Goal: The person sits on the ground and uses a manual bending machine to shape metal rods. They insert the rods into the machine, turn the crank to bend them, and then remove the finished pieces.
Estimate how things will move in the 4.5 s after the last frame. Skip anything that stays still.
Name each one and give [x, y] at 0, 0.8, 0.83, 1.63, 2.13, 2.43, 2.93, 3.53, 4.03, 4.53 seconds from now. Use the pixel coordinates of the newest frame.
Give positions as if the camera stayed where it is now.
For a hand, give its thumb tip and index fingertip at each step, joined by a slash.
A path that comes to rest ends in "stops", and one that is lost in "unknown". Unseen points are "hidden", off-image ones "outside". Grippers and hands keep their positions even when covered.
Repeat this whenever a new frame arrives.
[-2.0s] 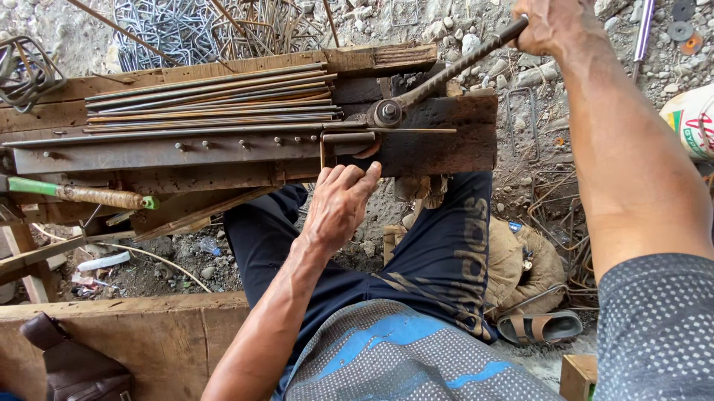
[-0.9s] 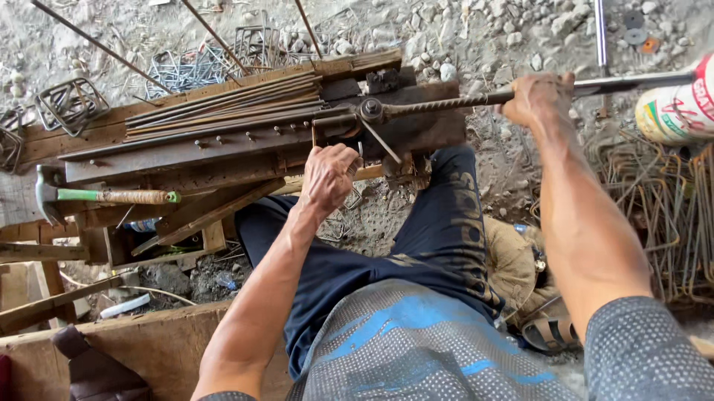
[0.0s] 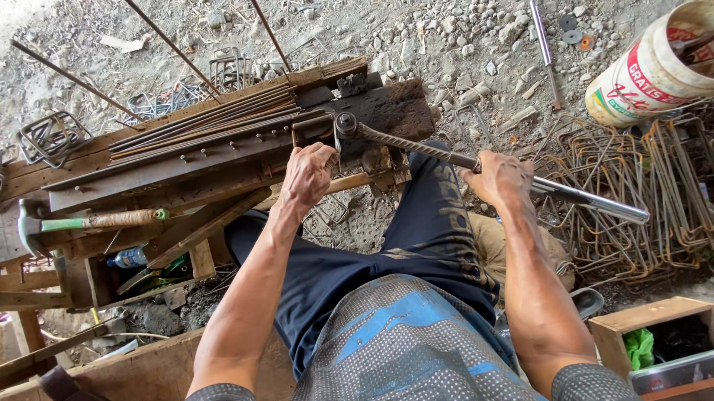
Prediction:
long steel bending lever with chrome handle: [485, 168] [495, 138] [490, 138] [489, 134] [487, 106] [490, 87] [480, 86] [392, 10] stops
steel rod bent into a square stirrup: [318, 134] [318, 134] [317, 135] [320, 145] [321, 138] [311, 126] [306, 128] [359, 154] [333, 155] [321, 137]
left hand: [340, 157]/[336, 160] [343, 162]/[339, 157] [341, 162]/[339, 155] [319, 167]/[318, 157] [322, 160]/[318, 152] [306, 130]/[309, 130] [273, 135]/[285, 120] [378, 203]/[373, 181] [362, 186]/[359, 164] [348, 152]/[339, 136]
right hand: [470, 170]/[479, 165] [468, 145]/[481, 143] [468, 145]/[480, 145] [493, 140]/[496, 139] [480, 112]/[482, 113] [479, 100]/[472, 101] [476, 98]/[470, 92] [342, 170]/[313, 133] [357, 156]/[329, 143] [390, 160]/[381, 149]

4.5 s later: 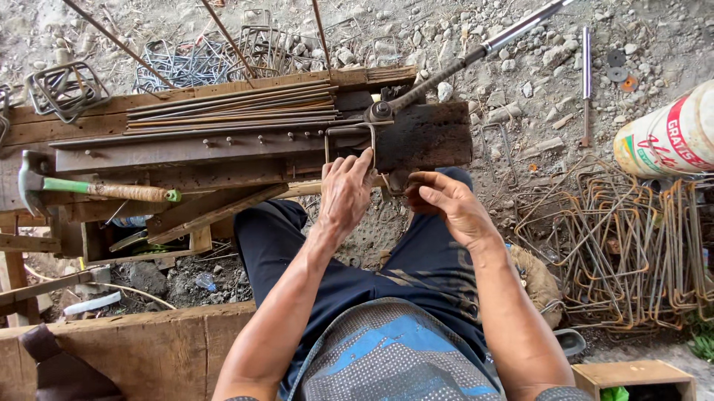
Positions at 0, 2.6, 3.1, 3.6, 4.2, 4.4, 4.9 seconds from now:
long steel bending lever with chrome handle: [480, 52] [557, 114] [554, 139] [545, 113] [531, 144] [538, 163] [549, 204]
right hand: [420, 191]/[411, 176] [553, 120]/[551, 123] [541, 144]/[537, 149] [502, 141]/[517, 136] [506, 149]/[524, 152] [507, 163]/[523, 172] [513, 192]/[530, 213]

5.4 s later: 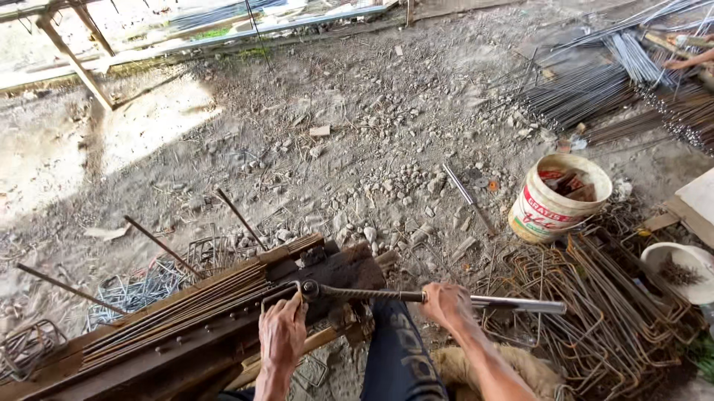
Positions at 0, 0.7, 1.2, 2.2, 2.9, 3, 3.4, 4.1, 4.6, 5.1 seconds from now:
long steel bending lever with chrome handle: [435, 297] [429, 309] [433, 332] [317, 221] [317, 221] [317, 221] [365, 220] [370, 209] [414, 252] [426, 285]
steel rod bent into a square stirrup: [282, 302] [281, 298] [285, 296] [309, 310] [281, 294] [279, 291] [281, 299] stops
left hand: [304, 306]/[300, 292] [304, 299]/[303, 296] [299, 301]/[294, 293] [281, 306]/[286, 302] [267, 308]/[271, 303] [261, 310]/[270, 304] [268, 323]/[274, 321] [261, 323]/[271, 319] [268, 333]/[274, 324] [301, 320]/[297, 323]
right hand: [429, 297]/[433, 304] [420, 321]/[436, 325] [413, 335]/[427, 343] [339, 279]/[330, 285] [302, 291]/[298, 282] [304, 284]/[301, 275] [361, 245]/[348, 230] [372, 220]/[366, 215] [403, 262]/[413, 256] [420, 296]/[430, 302]

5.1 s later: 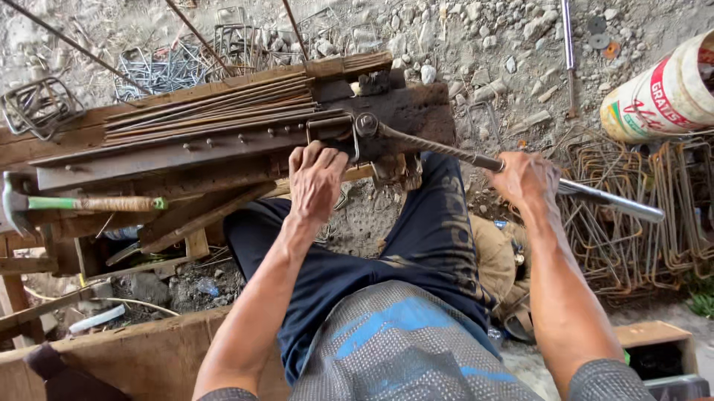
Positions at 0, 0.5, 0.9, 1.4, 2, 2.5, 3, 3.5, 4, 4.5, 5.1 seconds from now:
long steel bending lever with chrome handle: [508, 168] [506, 160] [505, 130] [459, 36] [474, 64] [486, 73] [498, 170] [497, 180] [503, 161] stops
steel rod bent into a square stirrup: [332, 140] [332, 144] [336, 129] [338, 144] [331, 132] [331, 145] [329, 143] [330, 145] [331, 142] [279, 91] [292, 119]
left hand: [349, 167]/[344, 169] [344, 168]/[344, 165] [353, 130]/[351, 133] [342, 178]/[333, 156] [311, 147]/[319, 143] [307, 167]/[322, 163] [344, 169]/[343, 159] [343, 167]/[346, 163] [348, 161]/[348, 155] [242, 102]/[246, 90] [279, 149]/[281, 148]
right hand: [491, 177]/[501, 188] [490, 160]/[501, 168] [416, 145]/[423, 115] [359, 156]/[355, 162] [405, 97]/[399, 92] [467, 87]/[477, 87] [478, 173]/[491, 180] [481, 180]/[488, 185] [481, 161]/[490, 166] stops

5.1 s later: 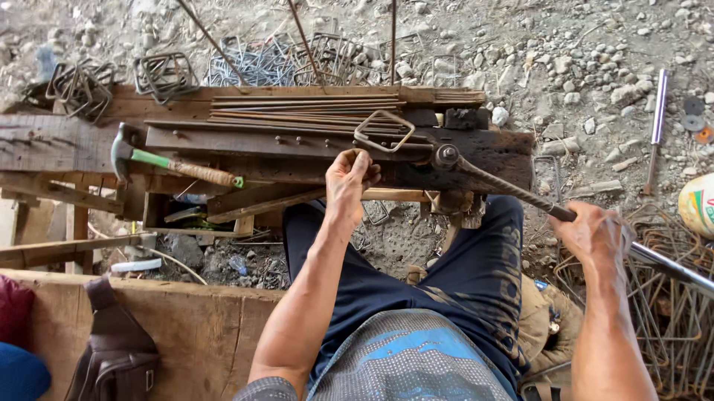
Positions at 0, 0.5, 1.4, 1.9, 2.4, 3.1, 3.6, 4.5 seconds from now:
steel rod bent into a square stirrup: [384, 131] [382, 129] [147, 74] [162, 76] [168, 75] stops
left hand: [365, 156]/[366, 156] [374, 138]/[374, 130] [130, 88]/[132, 93] [151, 91]/[135, 82] [160, 115]/[161, 107] [318, 110]/[317, 98] [324, 101]/[320, 97] [323, 102]/[322, 100]
right hand: [550, 214]/[564, 230] [542, 217]/[563, 231] [563, 222]/[583, 238] [555, 219]/[572, 234] [553, 215]/[566, 225] [557, 213]/[569, 224] stops

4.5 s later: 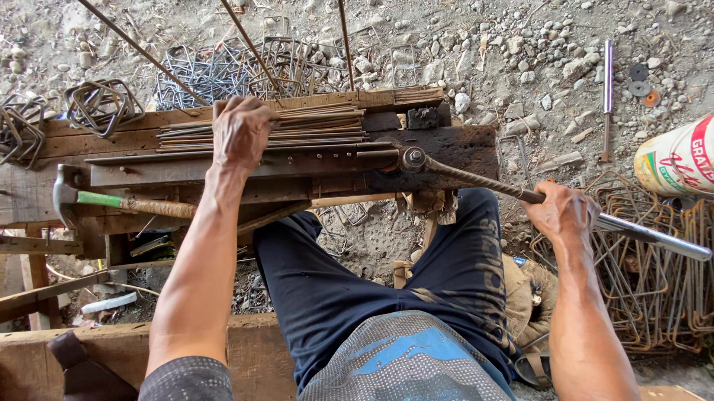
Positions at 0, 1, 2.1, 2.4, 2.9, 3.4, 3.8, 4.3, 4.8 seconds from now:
long steel bending lever with chrome handle: [550, 202] [509, 76] [509, 76] [509, 76] [509, 76] [509, 76] [509, 76] [509, 76] [491, 70]
straight rusty steel rod: [262, 117] [403, 196] [351, 174] [324, 167] [317, 151] [326, 153] [316, 151] [312, 152] [305, 153]
left hand: [277, 118]/[275, 116] [392, 157]/[397, 160] [354, 176]/[342, 172] [314, 166]/[307, 167] [311, 163]/[316, 161] [311, 154]/[312, 142] [312, 152]/[313, 144] stops
right hand: [521, 196]/[534, 204] [416, 240]/[398, 235] [448, 229]/[445, 221] [436, 174]/[437, 170] [414, 144]/[420, 141] [418, 146]/[420, 144] [415, 146]/[417, 145] [414, 144]/[415, 145] [481, 92]/[474, 72]

